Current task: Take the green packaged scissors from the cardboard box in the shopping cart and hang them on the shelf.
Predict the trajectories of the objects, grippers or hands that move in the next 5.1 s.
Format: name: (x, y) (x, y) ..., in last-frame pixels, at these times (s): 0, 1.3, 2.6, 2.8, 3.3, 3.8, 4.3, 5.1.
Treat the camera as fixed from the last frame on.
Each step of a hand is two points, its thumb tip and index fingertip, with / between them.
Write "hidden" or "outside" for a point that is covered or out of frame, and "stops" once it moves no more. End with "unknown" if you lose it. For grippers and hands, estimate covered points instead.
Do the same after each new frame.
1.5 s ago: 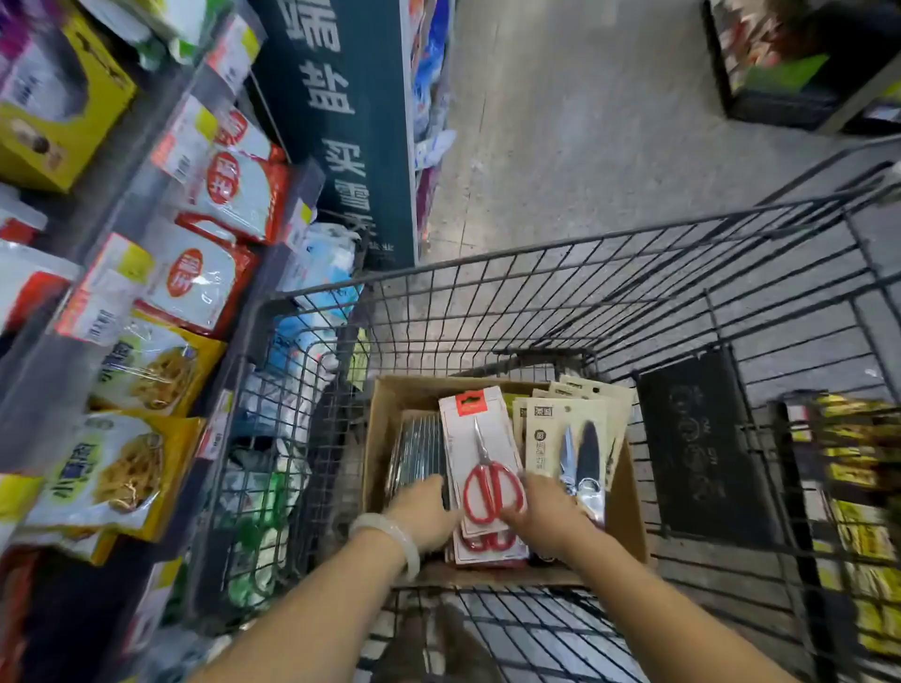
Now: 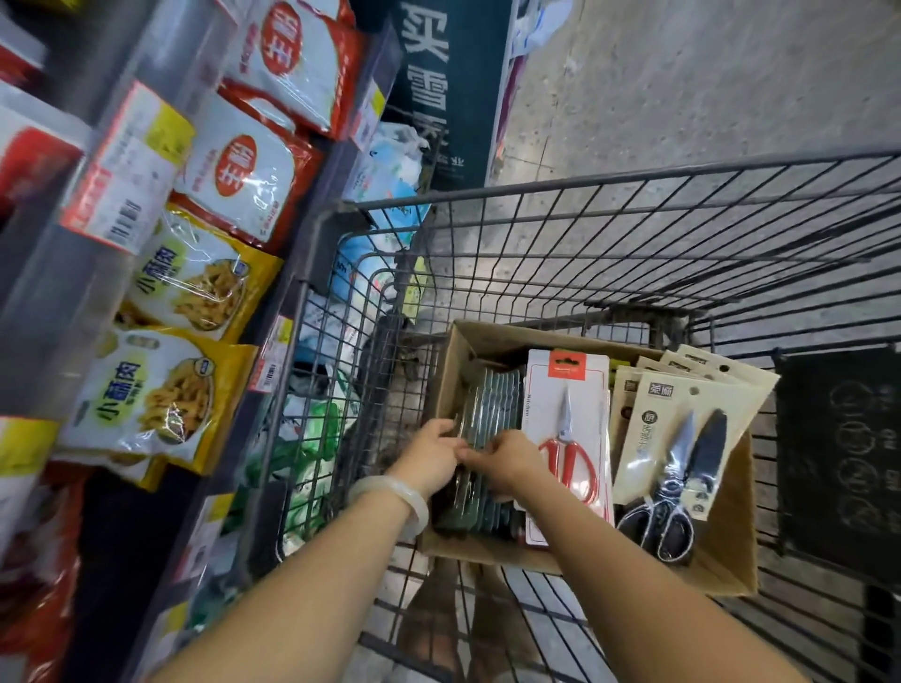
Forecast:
left hand: (461, 452)/(453, 424) outside unknown
right hand: (457, 447)/(480, 455) (568, 637)/(538, 603) unknown

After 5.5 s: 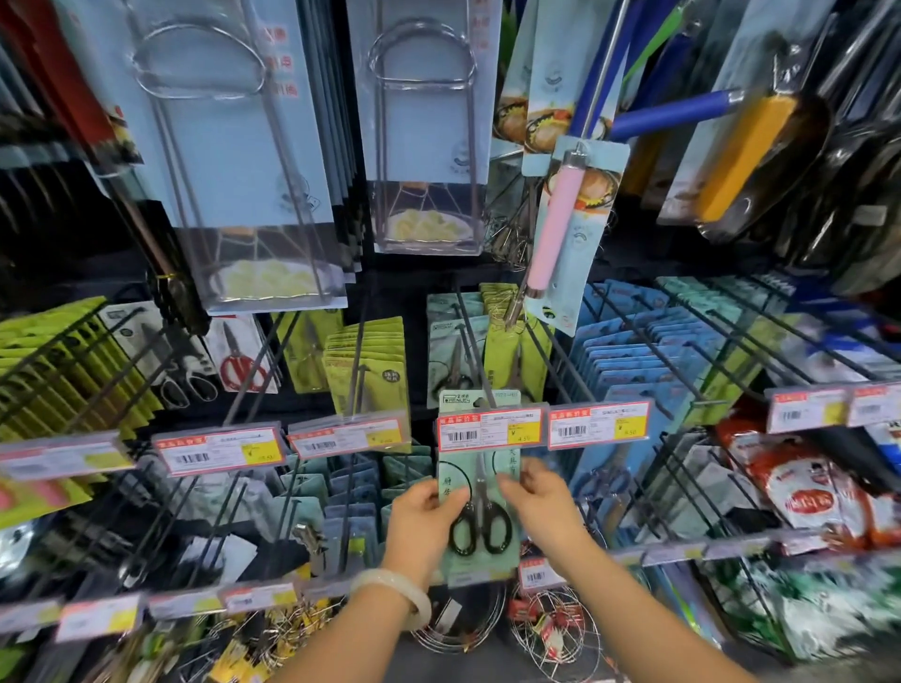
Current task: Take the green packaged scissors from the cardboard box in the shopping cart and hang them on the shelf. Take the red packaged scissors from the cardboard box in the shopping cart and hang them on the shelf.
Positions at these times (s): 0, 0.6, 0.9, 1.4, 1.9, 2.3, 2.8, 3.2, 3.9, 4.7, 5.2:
green packaged scissors: (479, 489) (458, 405) stops
left hand: (466, 491)/(463, 489) (533, 603)/(488, 532) (811, 654)/(787, 564) outside outside outside outside outside outside outside outside
right hand: (498, 475)/(495, 475) (565, 581)/(584, 529) (855, 665)/(861, 588) outside outside outside outside outside outside outside outside

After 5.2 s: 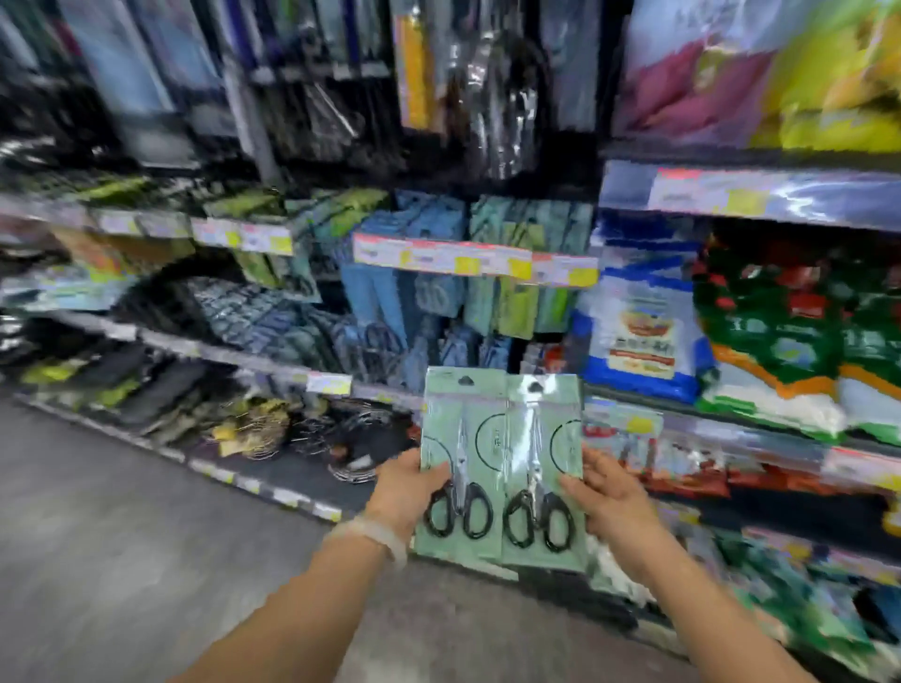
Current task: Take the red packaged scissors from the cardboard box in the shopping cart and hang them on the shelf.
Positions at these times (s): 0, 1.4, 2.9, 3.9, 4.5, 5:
green packaged scissors: (462, 462) (99, 273) (189, 237) hidden hidden hidden
green packaged scissors: (543, 470) (237, 289) hidden hidden hidden hidden
left hand: (451, 468)/(456, 467) (168, 314)/(174, 318) (247, 295)/(249, 293) (591, 614)/(659, 558) outside outside
right hand: (560, 480)/(561, 455) (252, 288)/(243, 284) (267, 293)/(299, 292) outside outside outside

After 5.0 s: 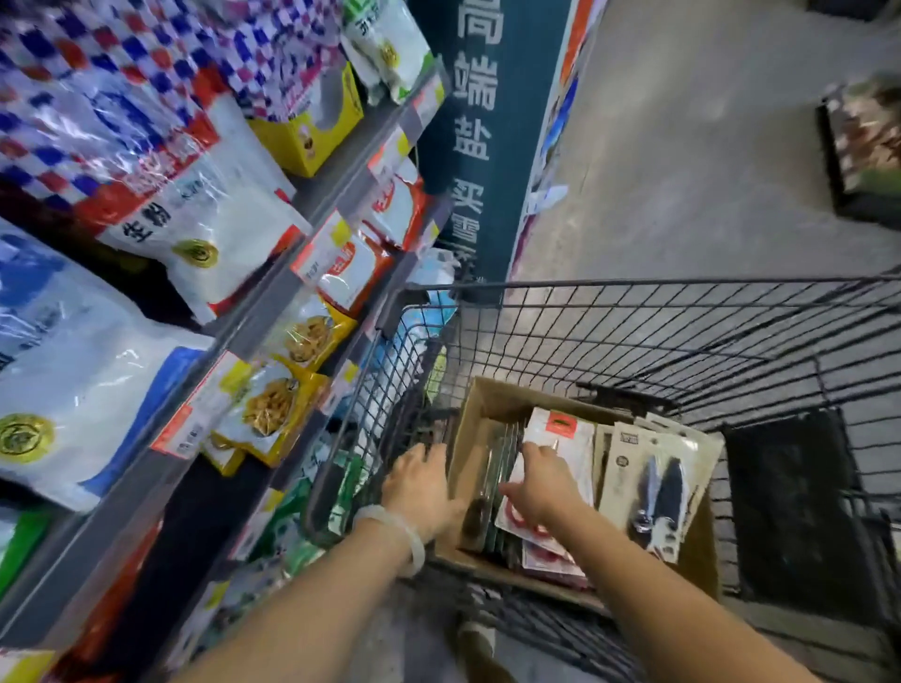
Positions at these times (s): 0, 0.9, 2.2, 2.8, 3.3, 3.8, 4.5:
green packaged scissors: hidden (510, 431) (433, 447) (442, 440) outside hidden hidden
green packaged scissors: hidden hidden (500, 466) (519, 444) outside hidden hidden
left hand: (465, 497)/(439, 441) (477, 472)/(458, 425) (426, 450)/(405, 425) (439, 457)/(417, 428) outside unknown
right hand: (497, 480)/(516, 448) (515, 445)/(520, 438) (500, 467)/(514, 461) (529, 454)/(532, 437) outside/(399, 679) unknown

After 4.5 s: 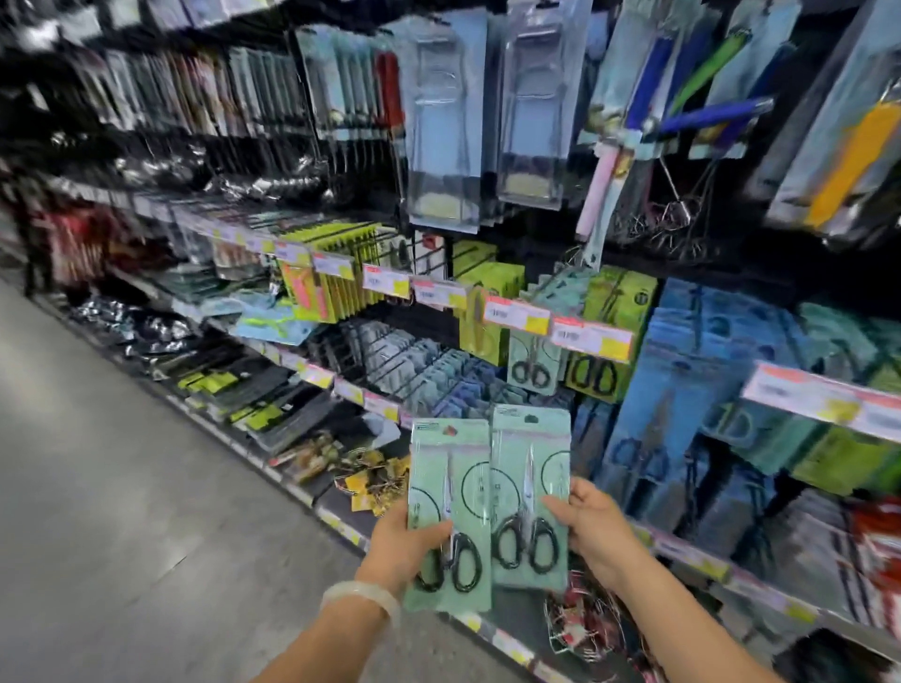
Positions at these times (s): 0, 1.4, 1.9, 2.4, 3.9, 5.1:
green packaged scissors: (449, 514) (470, 394) (503, 381) (508, 381) hidden hidden
green packaged scissors: (531, 496) (534, 360) hidden hidden hidden hidden
left hand: (452, 527)/(444, 506) (464, 400)/(464, 390) (489, 388)/(486, 390) (499, 373)/(494, 375) unknown
right hand: (541, 502)/(539, 486) (527, 369)/(543, 375) (509, 392)/(521, 400) (524, 377)/(527, 372) unknown

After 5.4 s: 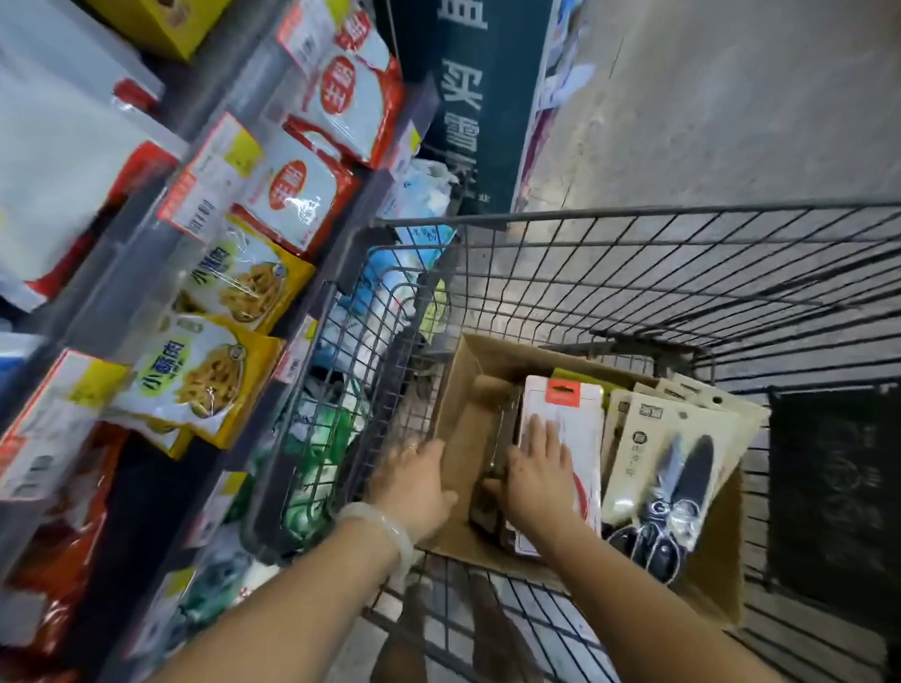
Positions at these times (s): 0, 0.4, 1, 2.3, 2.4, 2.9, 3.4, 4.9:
green packaged scissors: hidden (475, 439) (470, 434) (470, 422) (445, 409) (403, 411) (399, 417) hidden
left hand: (458, 487)/(443, 439) (448, 470)/(439, 431) (420, 470)/(417, 433) (476, 441)/(460, 426) (450, 427)/(438, 414) (400, 430)/(384, 412) (397, 433)/(369, 406) unknown
right hand: (493, 464)/(505, 443) (471, 460)/(520, 429) (441, 451)/(468, 411) (486, 437)/(472, 403) (485, 406)/(482, 389) (455, 425)/(513, 422) (473, 441)/(480, 426) unknown

